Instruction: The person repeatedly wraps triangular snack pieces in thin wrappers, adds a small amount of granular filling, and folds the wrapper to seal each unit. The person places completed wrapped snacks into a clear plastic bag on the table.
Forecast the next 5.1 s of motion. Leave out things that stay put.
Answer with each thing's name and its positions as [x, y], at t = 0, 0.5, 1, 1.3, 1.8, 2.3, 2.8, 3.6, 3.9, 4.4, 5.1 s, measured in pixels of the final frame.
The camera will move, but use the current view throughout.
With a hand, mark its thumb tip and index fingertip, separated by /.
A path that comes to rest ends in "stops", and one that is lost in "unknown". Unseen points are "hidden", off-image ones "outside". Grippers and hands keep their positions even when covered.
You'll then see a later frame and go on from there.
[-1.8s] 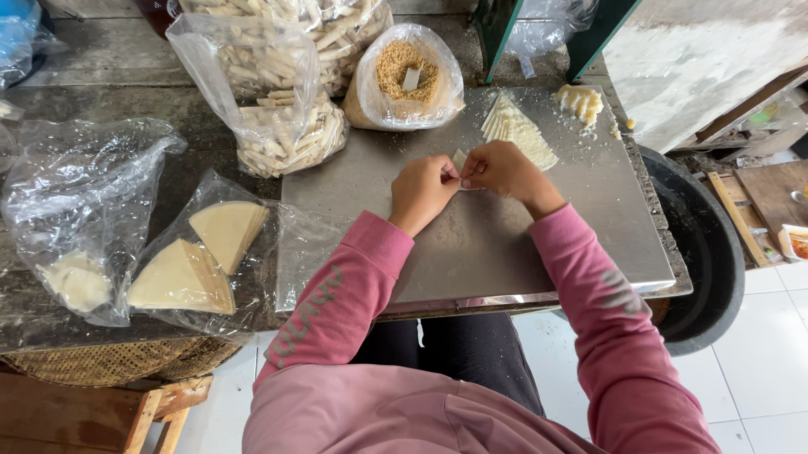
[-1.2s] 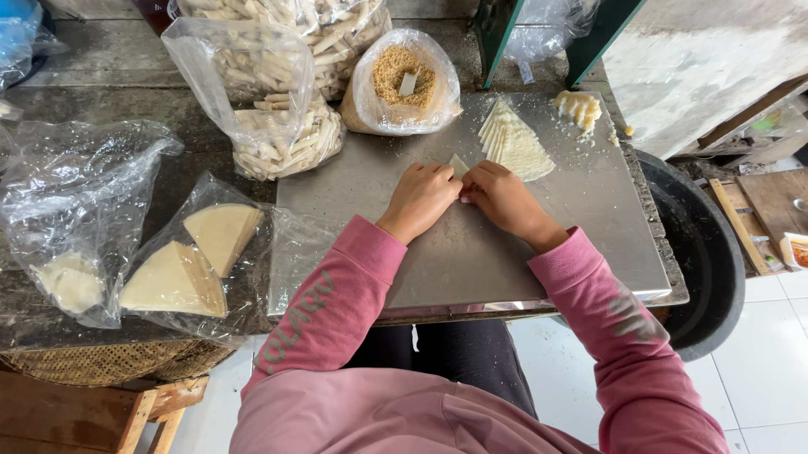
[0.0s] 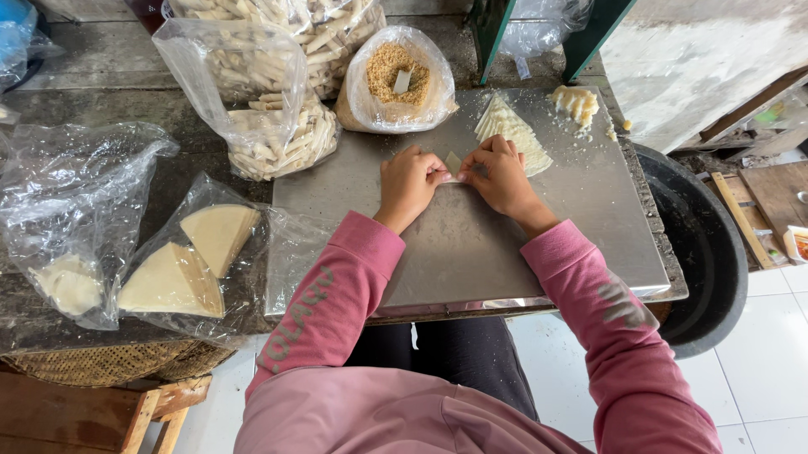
thin triangular pastry wrapper: [452, 172] [452, 168] [452, 170] [445, 167] [448, 158] [455, 155] [300, 89] hidden hidden hidden hidden
thin triangular pastry wrapper: hidden hidden hidden hidden hidden hidden hidden [517, 146] [519, 145] [502, 136] [459, 182]
left hand: [451, 177]/[443, 175] [448, 169]/[440, 168] [447, 171]/[439, 170] [441, 161]/[437, 158] [435, 161]/[433, 158] [444, 160]/[438, 156] [304, 99]/[298, 92] [489, 170]/[495, 160] [500, 154]/[502, 148] [464, 152]/[467, 150] [446, 186]/[435, 163]
right hand: [460, 178]/[464, 173] [461, 169]/[464, 163] [459, 175]/[463, 168] [472, 178]/[453, 163] [466, 162]/[457, 132] [456, 172]/[458, 151] [491, 138]/[509, 111] [510, 185]/[510, 164] [531, 140]/[533, 131] [498, 133]/[493, 125] [470, 108]/[472, 103]

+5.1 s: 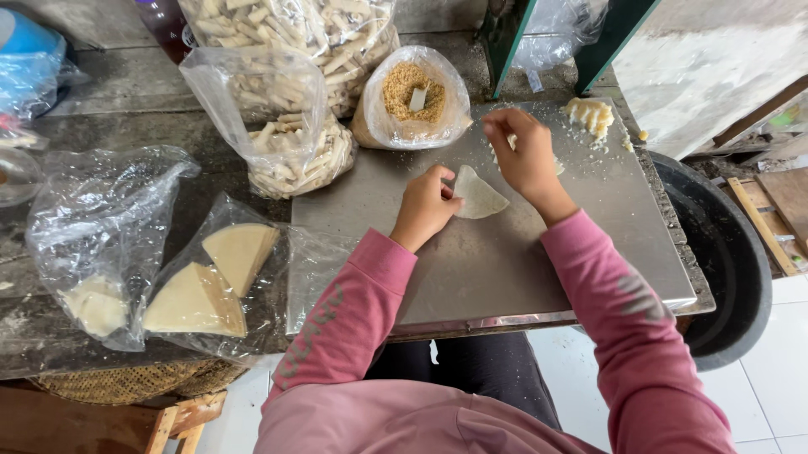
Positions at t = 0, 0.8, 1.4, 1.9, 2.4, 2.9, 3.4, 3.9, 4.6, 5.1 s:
small flat white scoop: [418, 100] [421, 73] [419, 89] [417, 92] [451, 108] [469, 194] [488, 195] [450, 101] [422, 102] [422, 102]
left hand: [463, 199]/[451, 177] [454, 203]/[450, 178] [454, 203]/[448, 179] [455, 202]/[450, 179] [457, 205]/[449, 181] [449, 205]/[447, 180] [452, 206]/[452, 182] [461, 196]/[467, 174] [467, 204]/[469, 181] [461, 204]/[466, 182]
right hand: [487, 124]/[488, 119] [434, 54]/[429, 51] [429, 78]/[434, 80] [420, 85]/[430, 86] [459, 103]/[464, 105] [479, 187]/[480, 184] [489, 192]/[492, 191] [464, 90]/[471, 90] [498, 207]/[508, 198] [473, 211]/[479, 192]

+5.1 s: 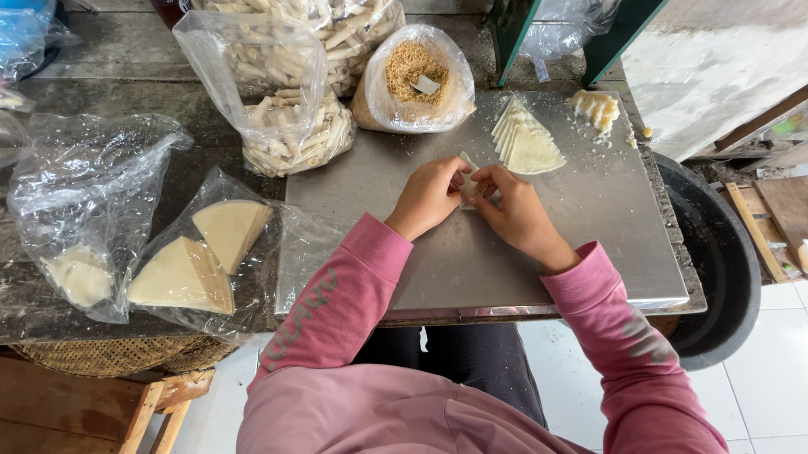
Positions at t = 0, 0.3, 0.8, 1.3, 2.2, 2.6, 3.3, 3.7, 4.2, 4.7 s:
left hand: [460, 192]/[466, 171] [460, 194]/[464, 174] [464, 190]/[464, 176] [459, 187]/[464, 174] [463, 193]/[457, 185] [458, 181]/[453, 176] [466, 181]/[457, 183] [464, 182]/[459, 181] [464, 174]/[457, 175] [463, 176]/[457, 175]
right hand: [472, 200]/[479, 181] [474, 204]/[473, 192] [480, 197]/[480, 186] [477, 203]/[469, 196] [474, 190]/[471, 186] [465, 181]/[473, 176] [475, 180]/[477, 178] [473, 176]/[474, 174] [471, 173]/[477, 164] [473, 178]/[474, 173]

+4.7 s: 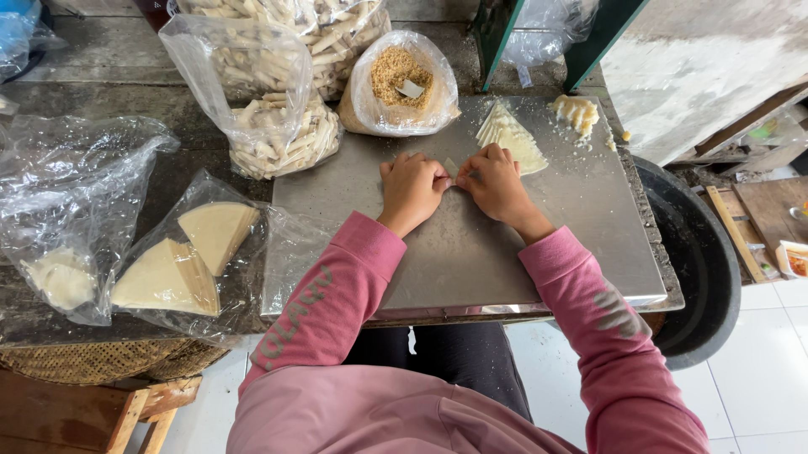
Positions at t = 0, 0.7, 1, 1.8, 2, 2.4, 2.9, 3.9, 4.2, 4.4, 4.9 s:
thin triangular pastry wrapper: [451, 175] [450, 181] [448, 179] [449, 162] [453, 157] [229, 62] hidden hidden hidden hidden hidden
left hand: [451, 182]/[445, 180] [449, 181]/[443, 182] [440, 174]/[439, 168] [441, 163]/[438, 162] [447, 156]/[440, 155] [218, 67]/[206, 71] [491, 176]/[495, 165] [490, 173]/[498, 162] [501, 165]/[506, 158] [491, 172]/[499, 161] [507, 158]/[506, 153]
right hand: [460, 183]/[462, 178] [458, 176]/[459, 171] [475, 189]/[455, 177] [454, 171]/[453, 153] [455, 174]/[457, 139] [504, 153]/[509, 136] [512, 165]/[513, 160] [510, 173]/[512, 159] [505, 173]/[513, 159] [514, 166]/[513, 161] [506, 170]/[512, 157]

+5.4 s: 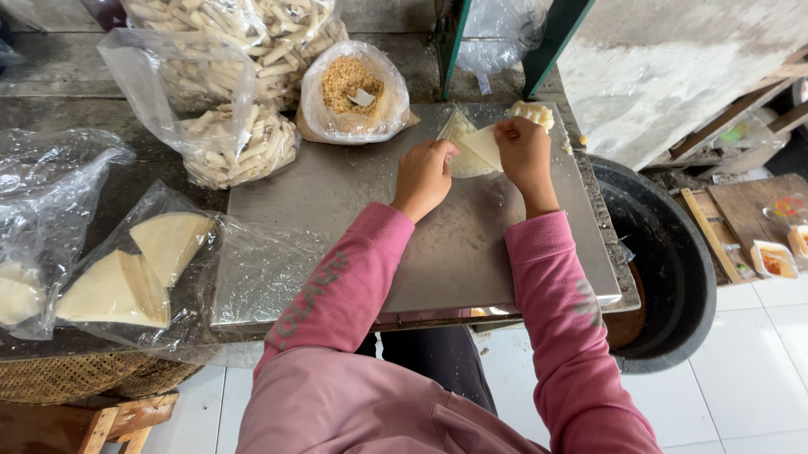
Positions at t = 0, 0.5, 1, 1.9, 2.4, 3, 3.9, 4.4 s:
thin triangular pastry wrapper: [486, 146] [424, 170] [418, 194] [423, 193] [419, 193] stops
small flat white scoop: [362, 98] [362, 98] [362, 98] [373, 83] [373, 91] [391, 97] [414, 191] [405, 127]
left hand: [442, 164]/[453, 154] [382, 172]/[387, 178] [399, 203]/[379, 196] [395, 200]/[381, 194] [391, 189]/[383, 183] [387, 192]/[382, 185] [385, 196]/[381, 186] [388, 188]/[384, 184]
right hand: [501, 133]/[501, 126] [425, 166]/[417, 158] [395, 112]/[397, 104] [372, 69]/[368, 67] [363, 88]/[365, 79] [379, 88]/[385, 85] [410, 187]/[404, 181] [406, 117]/[408, 114]

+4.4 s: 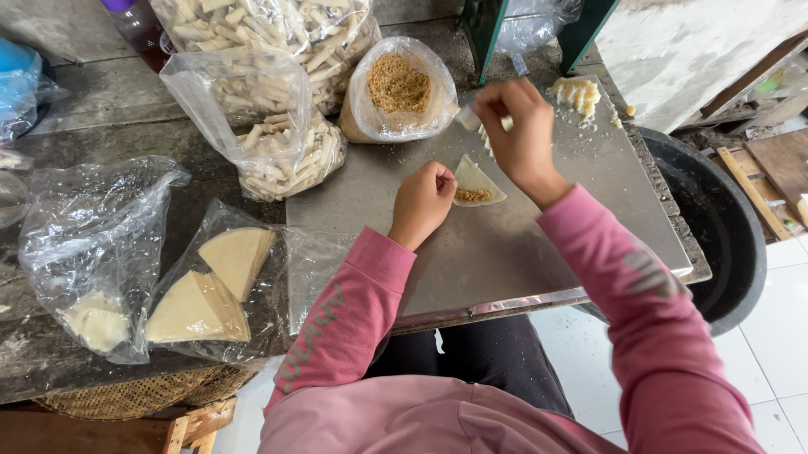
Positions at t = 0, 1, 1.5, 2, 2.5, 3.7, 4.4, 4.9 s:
small flat white scoop: [468, 117] [405, 91] stops
left hand: [454, 181]/[448, 177] [466, 192]/[460, 179] [461, 192]/[459, 181] [465, 203]/[460, 192] [469, 190]/[461, 184] [463, 184]/[459, 186] [469, 185]/[461, 180] [461, 173]/[456, 176]
right hand: [480, 108]/[483, 105] [499, 193]/[507, 190] [479, 198]/[477, 184] [481, 198]/[474, 190] [474, 187]/[472, 185] [478, 189]/[483, 180] [481, 184]/[481, 178] [475, 176]/[481, 170]

